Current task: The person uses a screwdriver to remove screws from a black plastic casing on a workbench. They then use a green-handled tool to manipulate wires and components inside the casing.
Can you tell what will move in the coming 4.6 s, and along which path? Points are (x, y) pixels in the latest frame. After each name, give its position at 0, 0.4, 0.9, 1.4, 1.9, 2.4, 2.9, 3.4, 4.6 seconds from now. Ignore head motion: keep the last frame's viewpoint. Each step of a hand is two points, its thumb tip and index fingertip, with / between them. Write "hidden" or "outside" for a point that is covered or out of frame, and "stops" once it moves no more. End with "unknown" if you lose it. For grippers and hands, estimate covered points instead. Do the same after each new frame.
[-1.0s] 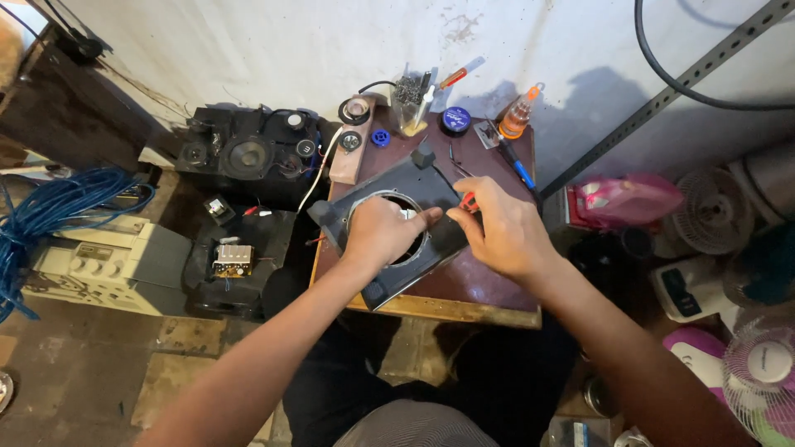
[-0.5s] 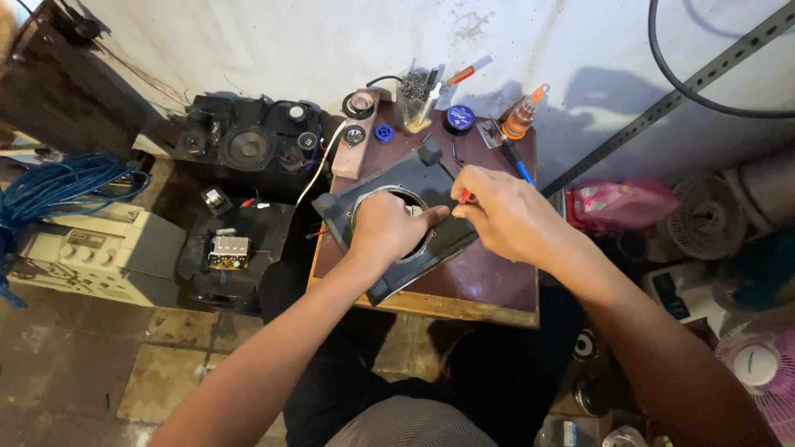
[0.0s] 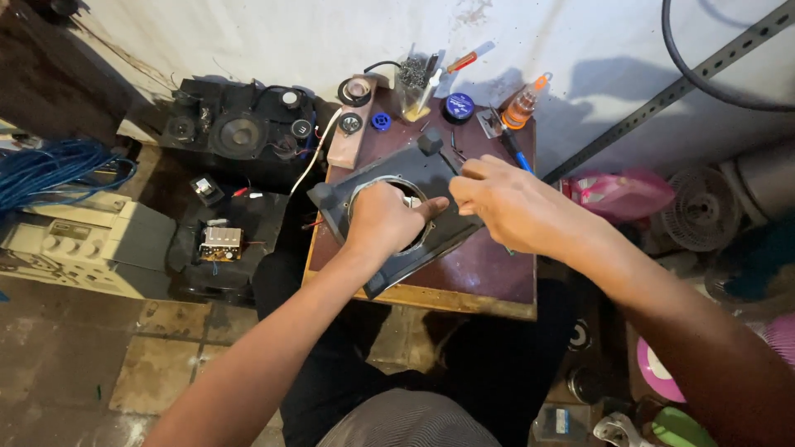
left hand: (444, 204)/(406, 221) (441, 205)/(407, 218) (420, 202)/(401, 212) (420, 204)/(389, 201) (417, 201)/(395, 206) (420, 206)/(397, 210) (426, 212)/(421, 212) (411, 201)/(413, 216) (413, 197)/(410, 192)
right hand: (463, 202)/(470, 203) (458, 204)/(468, 203) (459, 206)/(459, 197) (465, 198)/(460, 199) (468, 205)/(472, 188) (464, 199)/(463, 192) (462, 199)/(460, 187) (466, 205)/(467, 200) (467, 203)/(472, 188)

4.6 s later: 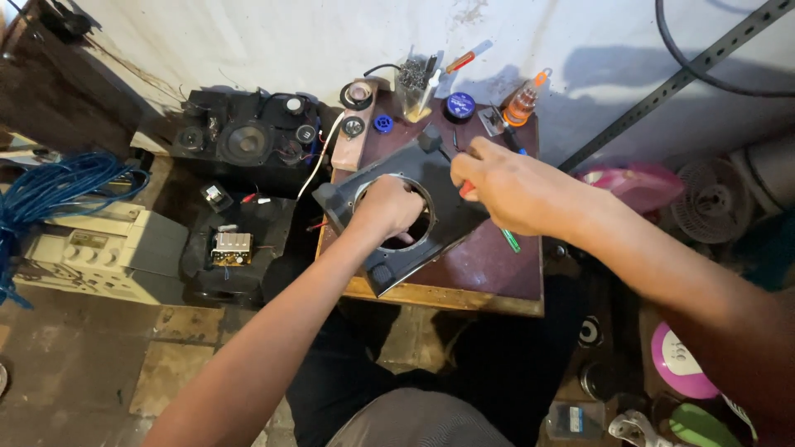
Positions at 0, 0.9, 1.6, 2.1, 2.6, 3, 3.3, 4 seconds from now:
red-handled screwdriver: (467, 189) (466, 191) (472, 187) (471, 189) (469, 191) (481, 184) (486, 167) (465, 204)
left hand: (416, 197)/(413, 192) (413, 199)/(412, 195) (413, 195)/(407, 192) (413, 201)/(412, 206) (419, 200)/(413, 190) (413, 203)/(400, 201) (407, 205)/(397, 205) (408, 200)/(397, 209)
right hand: (469, 200)/(473, 185) (465, 199)/(470, 193) (469, 194)/(484, 182) (473, 211)/(466, 198) (468, 202)/(475, 186) (478, 201)/(486, 184) (487, 167)/(473, 155) (465, 211)/(475, 204)

